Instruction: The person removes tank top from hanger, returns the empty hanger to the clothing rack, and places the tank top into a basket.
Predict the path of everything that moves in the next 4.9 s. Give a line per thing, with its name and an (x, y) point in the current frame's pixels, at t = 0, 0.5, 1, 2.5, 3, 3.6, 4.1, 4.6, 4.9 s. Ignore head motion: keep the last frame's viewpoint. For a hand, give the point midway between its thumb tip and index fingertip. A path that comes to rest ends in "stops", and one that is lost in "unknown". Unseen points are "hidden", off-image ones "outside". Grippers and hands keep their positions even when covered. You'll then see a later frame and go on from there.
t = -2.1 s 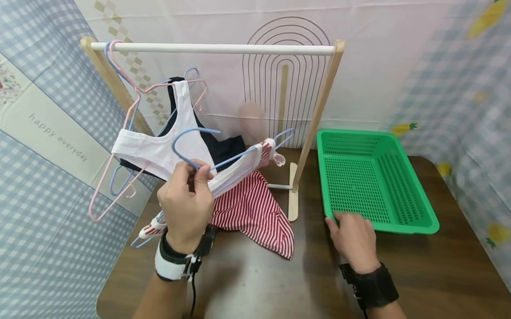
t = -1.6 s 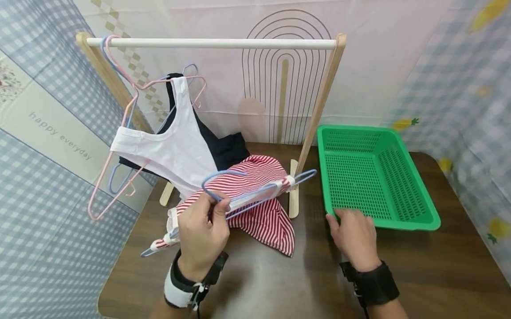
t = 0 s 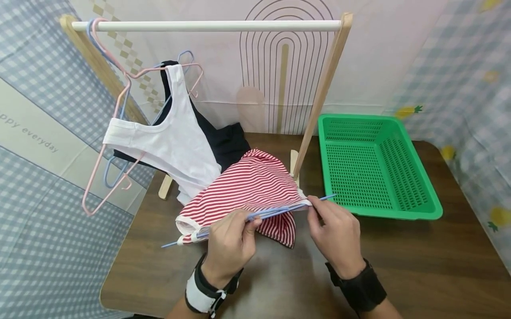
red and white striped tank top: (248, 191) (252, 190) (256, 190) (261, 191) (264, 193) (264, 198) stops
blue hanger: (251, 217) (249, 217) (250, 217) (259, 218) (263, 208) (247, 196) (237, 182) (226, 139) (245, 115)
left hand: (260, 218) (255, 218) (253, 219) (251, 219) (240, 210) (213, 209) (207, 190) (214, 129) (242, 102)
right hand: (311, 203) (326, 198) (332, 196) (340, 205) (334, 215) (331, 218) stops

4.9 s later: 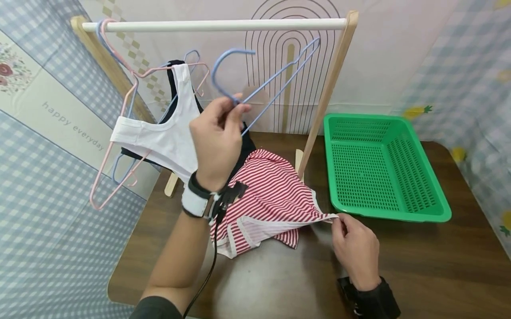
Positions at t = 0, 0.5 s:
blue hanger: (249, 113) (292, 84)
left hand: (246, 101) (295, 67)

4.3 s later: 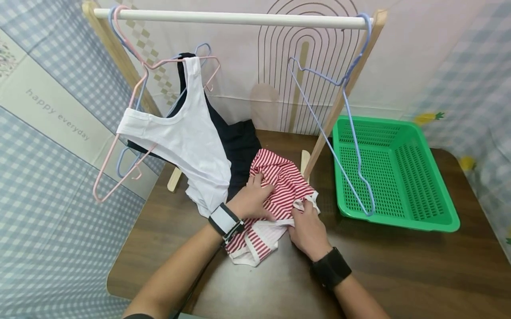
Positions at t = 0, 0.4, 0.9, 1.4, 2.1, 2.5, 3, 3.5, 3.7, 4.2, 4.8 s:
red and white striped tank top: (275, 198) (277, 200) (285, 206) (326, 229) (422, 211) (423, 180) (405, 168) (382, 175) (374, 184) stops
left hand: (277, 203) (274, 206) (282, 208) (330, 237) (418, 223) (419, 186) (402, 170) (384, 178) (378, 186) (366, 187) (372, 188)
right hand: (293, 220) (293, 220) (308, 218) (359, 242) (467, 237) (463, 200) (429, 182) (406, 183) (402, 183) (383, 184) (390, 184)

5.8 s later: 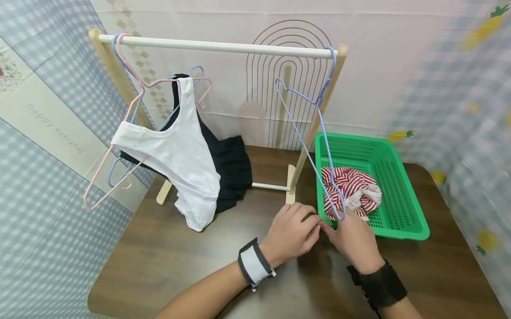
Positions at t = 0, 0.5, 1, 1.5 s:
left hand: (320, 221) (266, 207) (175, 116) (143, 83)

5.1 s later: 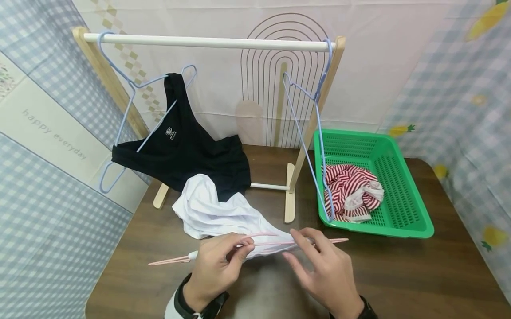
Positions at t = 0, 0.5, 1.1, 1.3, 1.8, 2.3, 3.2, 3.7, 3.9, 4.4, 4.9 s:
white tank top: (225, 219) (226, 220) (230, 221) (231, 222) (231, 223) (232, 227) (238, 236) (243, 240) (244, 240) (246, 243) (248, 244)
pink hanger: (252, 247) (255, 250) (245, 243) (242, 243) (239, 246) (245, 253) (261, 251) (227, 184) (221, 171) (250, 153) (262, 134)
left hand: (255, 245) (259, 247) (245, 241) (239, 240) (235, 244) (232, 253) (211, 242) (179, 198) (184, 183) (237, 151) (271, 116)
right hand: (290, 241) (298, 243) (326, 234) (334, 235) (338, 237) (339, 243) (328, 251) stops

